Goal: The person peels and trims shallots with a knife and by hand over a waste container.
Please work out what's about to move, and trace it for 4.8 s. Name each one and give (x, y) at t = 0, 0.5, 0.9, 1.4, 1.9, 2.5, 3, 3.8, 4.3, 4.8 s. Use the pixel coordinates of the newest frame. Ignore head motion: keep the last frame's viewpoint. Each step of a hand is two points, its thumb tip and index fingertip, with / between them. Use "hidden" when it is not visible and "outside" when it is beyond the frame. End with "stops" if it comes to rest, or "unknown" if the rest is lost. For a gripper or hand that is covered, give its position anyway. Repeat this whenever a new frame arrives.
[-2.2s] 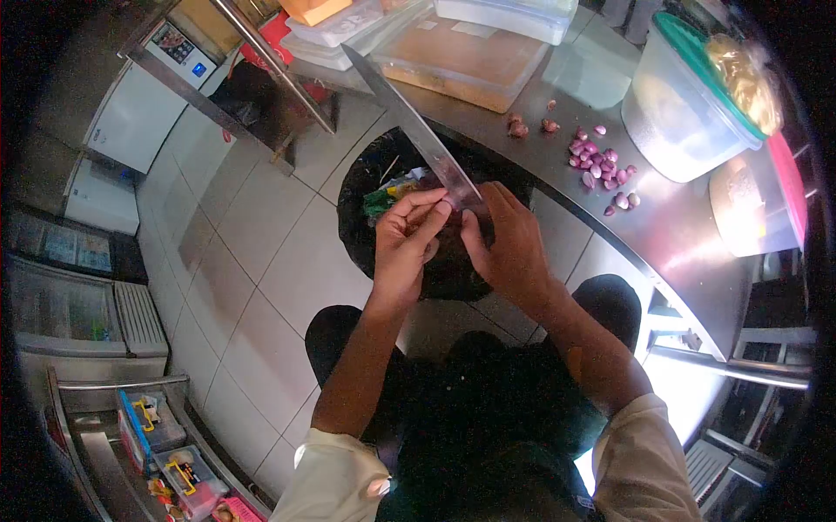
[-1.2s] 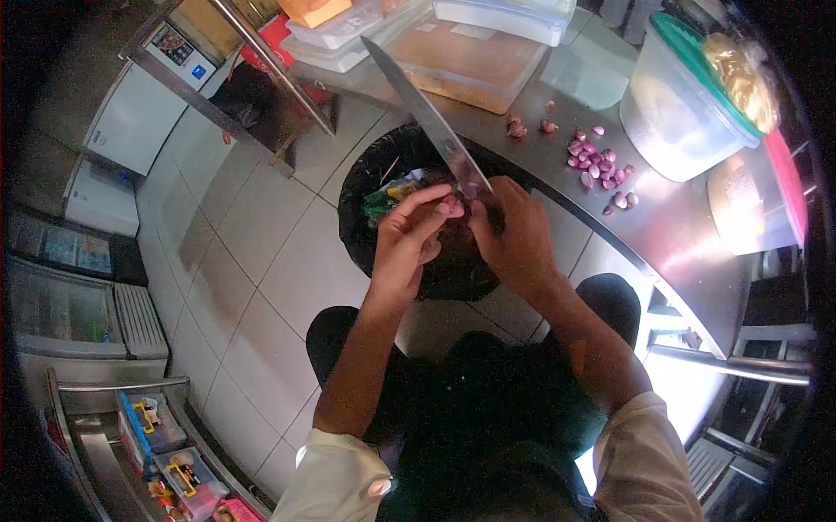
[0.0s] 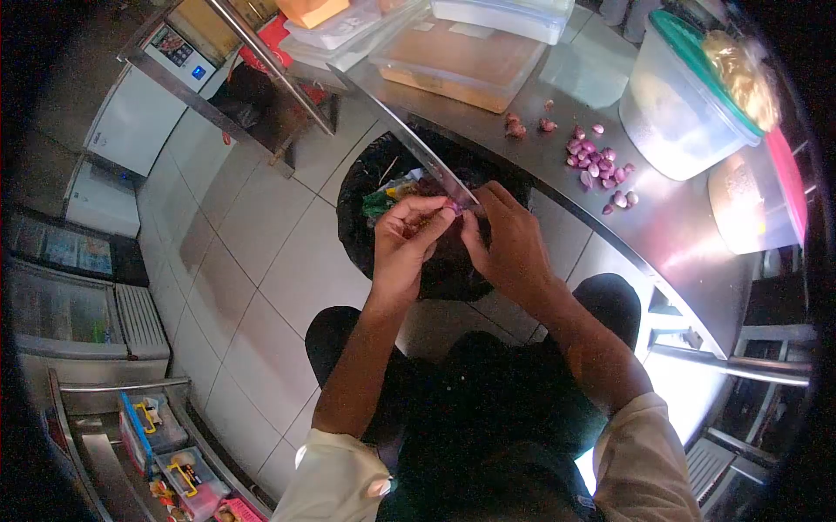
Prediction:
large chef's knife: (422, 153) (436, 146) (448, 141) (434, 154) (434, 147) (441, 146) (426, 153) (462, 135) (452, 148) (478, 120)
small purple shallot: (452, 207) (452, 206) (453, 208) (449, 208) (450, 210) (451, 208) (456, 212) (452, 212) (447, 208) (488, 189)
left hand: (446, 209)/(444, 197) (435, 206)/(443, 190) (443, 208)/(452, 197) (433, 198)/(444, 200) (440, 200)/(448, 207) (440, 202)/(452, 197) (446, 206)/(452, 197) (441, 211)/(447, 187) (438, 207)/(440, 199) (433, 202)/(439, 210)
right hand: (468, 215)/(469, 195) (473, 208)/(477, 193) (476, 201)/(483, 192) (470, 212)/(475, 187) (469, 216)/(474, 197) (477, 210)/(483, 195) (473, 214)/(474, 196) (478, 201)/(485, 188) (470, 206)/(488, 195) (495, 188)/(507, 179)

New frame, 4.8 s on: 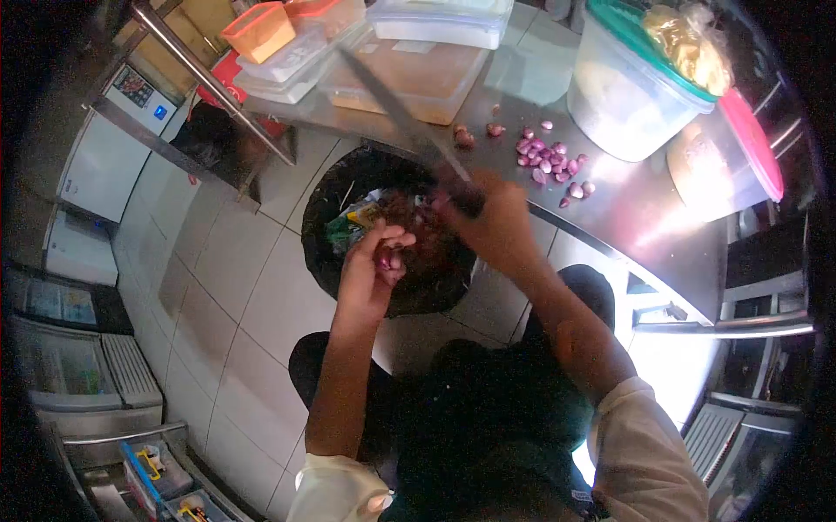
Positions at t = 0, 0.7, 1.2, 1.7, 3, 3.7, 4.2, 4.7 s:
large chef's knife: (421, 137) (545, 106) (387, 155) (371, 174) (374, 171) (404, 149) (391, 169) (374, 173)
small purple shallot: (384, 261) (398, 239) (408, 222) (405, 226) (409, 226) (412, 224) (394, 221) (400, 221)
left hand: (389, 222)/(396, 228) (387, 233)/(393, 219) (406, 235)/(399, 211) (388, 222)/(395, 210) (410, 234)/(404, 216) (398, 223)/(405, 211) (383, 221)/(383, 205) (398, 226)/(392, 215)
right hand: (445, 200)/(457, 189) (529, 144)/(542, 127) (428, 216)/(434, 201) (421, 230)/(420, 210) (425, 230)/(428, 212) (427, 216)/(432, 203) (426, 225)/(429, 210) (421, 230)/(414, 199)

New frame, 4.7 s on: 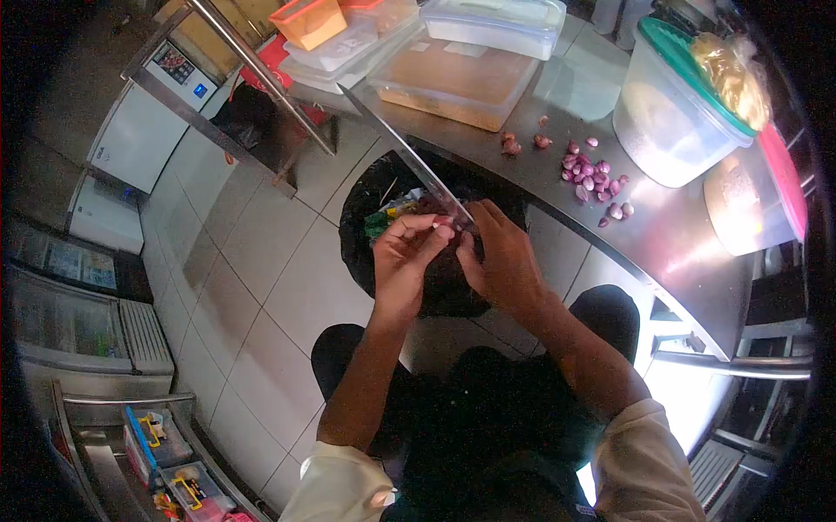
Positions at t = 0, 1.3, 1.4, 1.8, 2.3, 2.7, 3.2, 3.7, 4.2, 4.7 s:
large chef's knife: (423, 172) (460, 158) (444, 164) (426, 176) (426, 179) (442, 168) (461, 156) (486, 162) (443, 163) (429, 177)
right hand: (465, 234)/(461, 202) (481, 218)/(484, 200) (476, 220)/(478, 203) (465, 232)/(466, 213) (466, 234)/(471, 218) (469, 228)/(470, 214) (470, 222)/(469, 211) (477, 215)/(473, 219) (469, 227)/(477, 208) (466, 233)/(469, 215)

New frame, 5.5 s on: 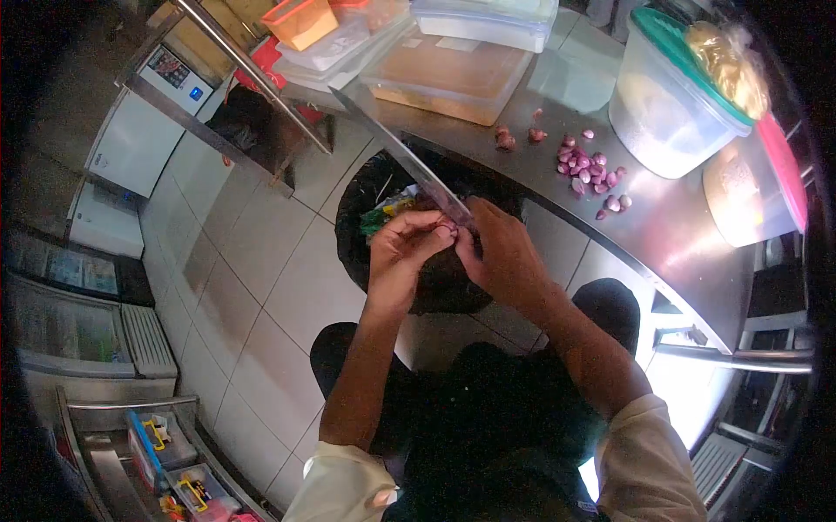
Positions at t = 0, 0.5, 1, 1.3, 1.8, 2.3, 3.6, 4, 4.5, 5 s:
large chef's knife: (421, 172) (439, 156) (441, 160) (432, 160) (420, 160) (423, 165) (406, 180) (404, 181) (412, 166) (413, 176)
left hand: (444, 228)/(442, 215) (433, 225)/(441, 202) (416, 212)/(430, 206) (423, 214)/(438, 210) (435, 223)/(436, 201) (432, 221)/(435, 200) (425, 216)/(433, 213) (425, 216)/(432, 216) (429, 220)/(436, 213) (429, 220)/(430, 207)

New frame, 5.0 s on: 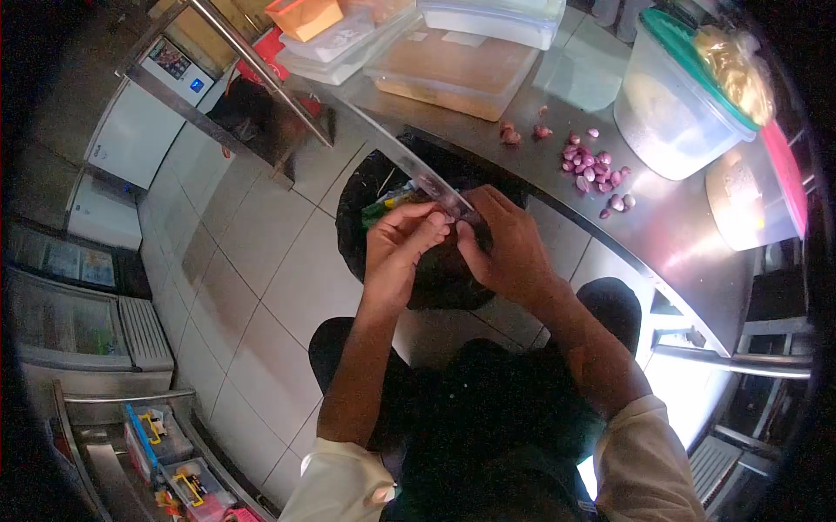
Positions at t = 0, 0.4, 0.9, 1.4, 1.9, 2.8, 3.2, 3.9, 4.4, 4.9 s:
large chef's knife: (418, 170) (405, 174) (414, 160) (394, 181) (451, 145) (425, 155) (417, 168) (448, 146) (440, 151) (421, 161)
right hand: (467, 222)/(465, 198) (460, 226)/(466, 211) (465, 221)/(465, 201) (458, 230)/(459, 208) (480, 208)/(481, 196) (469, 222)/(472, 200) (464, 228)/(468, 205) (469, 214)/(477, 199) (467, 217)/(473, 200) (464, 226)/(471, 205)

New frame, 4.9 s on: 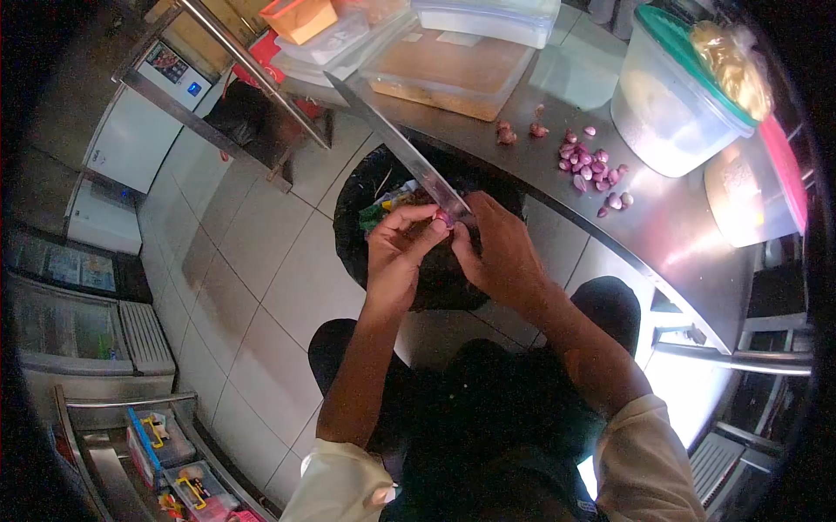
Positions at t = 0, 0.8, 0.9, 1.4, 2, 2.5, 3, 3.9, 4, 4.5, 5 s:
large chef's knife: (415, 163) (433, 151) (444, 145) (413, 172) (437, 151) (440, 154) (414, 165) (432, 157) (437, 150) (430, 154) (425, 153)
right hand: (459, 227)/(466, 206) (463, 218)/(468, 207) (471, 210)/(475, 201) (458, 226)/(462, 204) (470, 215)/(472, 201) (468, 217)/(473, 201) (458, 226)/(461, 201) stops

